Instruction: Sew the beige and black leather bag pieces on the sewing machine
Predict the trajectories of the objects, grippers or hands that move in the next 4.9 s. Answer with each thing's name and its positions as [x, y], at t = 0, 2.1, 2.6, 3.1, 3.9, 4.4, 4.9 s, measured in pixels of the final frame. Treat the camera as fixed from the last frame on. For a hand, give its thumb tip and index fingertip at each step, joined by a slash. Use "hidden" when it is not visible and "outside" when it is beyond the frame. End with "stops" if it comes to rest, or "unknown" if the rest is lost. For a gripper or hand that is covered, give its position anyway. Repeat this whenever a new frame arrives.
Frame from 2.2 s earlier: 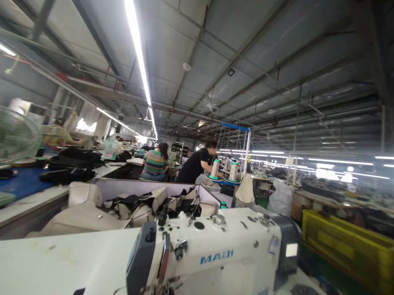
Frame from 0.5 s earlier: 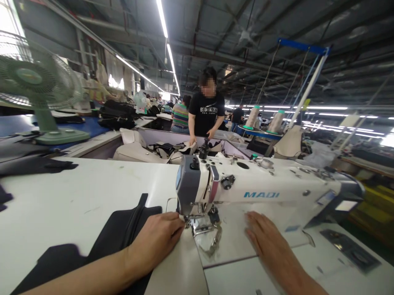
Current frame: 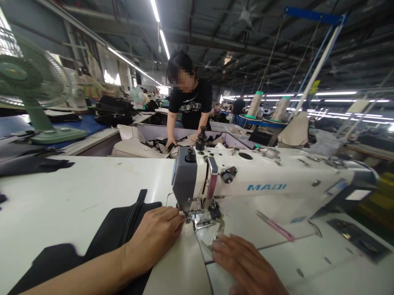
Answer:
beige leather bag piece: [182, 269] [180, 251] [182, 257] [180, 259] [179, 256] [185, 270] outside
left hand: [181, 222]/[185, 225] [182, 220]/[187, 227] [181, 218]/[183, 225] [181, 217]/[184, 225] [182, 223]/[187, 222] [184, 248]/[194, 240] [189, 256]/[197, 236]

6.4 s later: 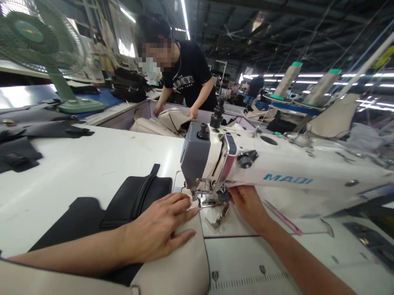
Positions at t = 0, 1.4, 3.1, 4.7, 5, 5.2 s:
beige leather bag piece: [172, 270] hidden [91, 264] [80, 243] [86, 229] [89, 224]
metal swing-away edge guide: [218, 216] [218, 216] [218, 216] [213, 209] [211, 202] [211, 202]
left hand: [193, 232]/[200, 213] outside/[183, 266] unknown
right hand: [227, 182]/[230, 201] [203, 277]/[198, 266] [202, 258]/[189, 237] [205, 221]/[195, 214] [208, 227]/[189, 213] [208, 224]/[190, 206]

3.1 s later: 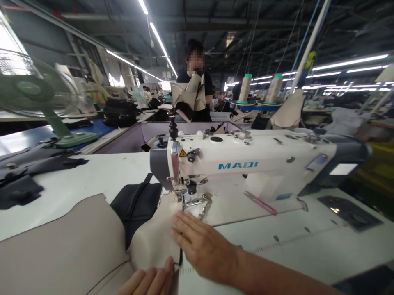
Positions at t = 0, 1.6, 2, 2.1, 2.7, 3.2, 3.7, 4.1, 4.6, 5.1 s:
beige leather bag piece: [86, 254] [79, 248] [84, 238] [86, 234] [91, 215] [92, 203] [82, 204] [83, 203] [94, 196] [106, 188]
metal swing-away edge guide: [201, 206] [195, 203] [194, 200] stops
right hand: [182, 244]/[170, 229] [188, 217]/[177, 212] [191, 222]/[173, 212] [193, 220]/[174, 206] [188, 218]/[174, 208] [189, 214]/[184, 210] [181, 209]/[181, 215] [179, 212]/[180, 217] [180, 210]/[176, 208] [178, 207]/[180, 213]

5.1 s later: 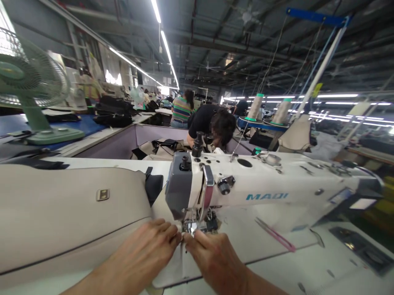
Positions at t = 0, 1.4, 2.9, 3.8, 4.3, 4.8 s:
beige leather bag piece: [92, 213] [58, 227] hidden outside [59, 281] [66, 263]
left hand: [165, 247]/[176, 246] [173, 242]/[177, 238] unknown
right hand: [187, 244]/[187, 249] [189, 242]/[186, 240] [163, 289]/[118, 255] unknown

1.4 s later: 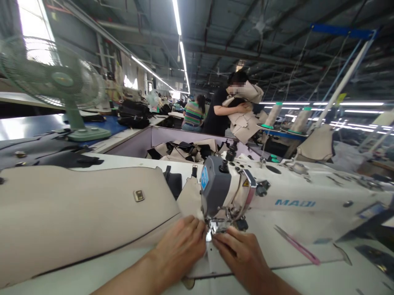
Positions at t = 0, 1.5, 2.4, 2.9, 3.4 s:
beige leather bag piece: [111, 213] outside [80, 271] [112, 259] [118, 244]
right hand: [218, 240]/[214, 238] [206, 276]/[180, 238] unknown

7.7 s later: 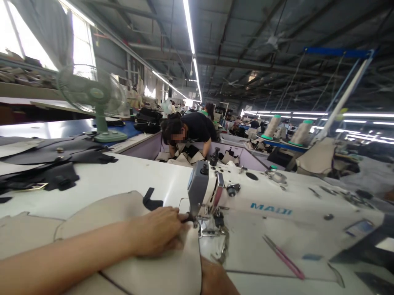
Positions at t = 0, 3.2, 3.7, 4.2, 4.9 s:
beige leather bag piece: [117, 246] hidden [144, 219] [151, 206] [154, 195]
metal swing-away edge guide: [217, 245] [217, 249] [212, 230] stops

